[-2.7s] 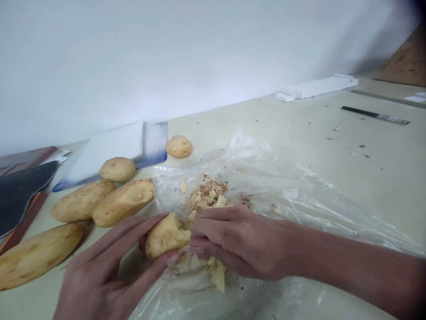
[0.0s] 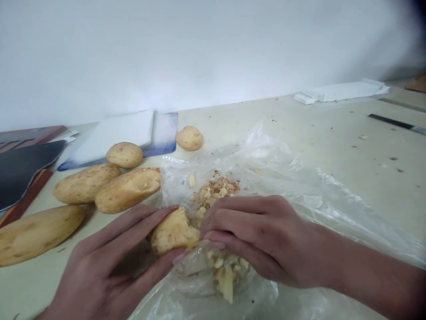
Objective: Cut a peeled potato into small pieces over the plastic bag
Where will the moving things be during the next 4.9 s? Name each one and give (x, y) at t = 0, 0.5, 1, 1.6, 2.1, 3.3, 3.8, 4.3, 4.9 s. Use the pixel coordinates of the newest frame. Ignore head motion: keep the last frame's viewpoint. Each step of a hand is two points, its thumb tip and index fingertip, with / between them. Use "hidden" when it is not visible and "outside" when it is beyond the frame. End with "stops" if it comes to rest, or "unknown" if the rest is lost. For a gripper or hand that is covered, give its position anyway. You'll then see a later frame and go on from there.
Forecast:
partly cut peeled potato: (174, 231) (174, 231) (173, 231) (173, 231) (173, 231) hidden hidden (170, 222) (166, 233)
small black knife blade: hidden hidden hidden hidden hidden hidden (246, 190) (230, 199) (220, 240)
right hand: (208, 242)/(209, 246) (204, 248)/(205, 251) (202, 241)/(205, 242) (206, 238)/(210, 241) (205, 232)/(211, 242) (222, 193)/(222, 207) (225, 195)/(221, 210) (230, 174)/(217, 196) (207, 246)/(207, 262)

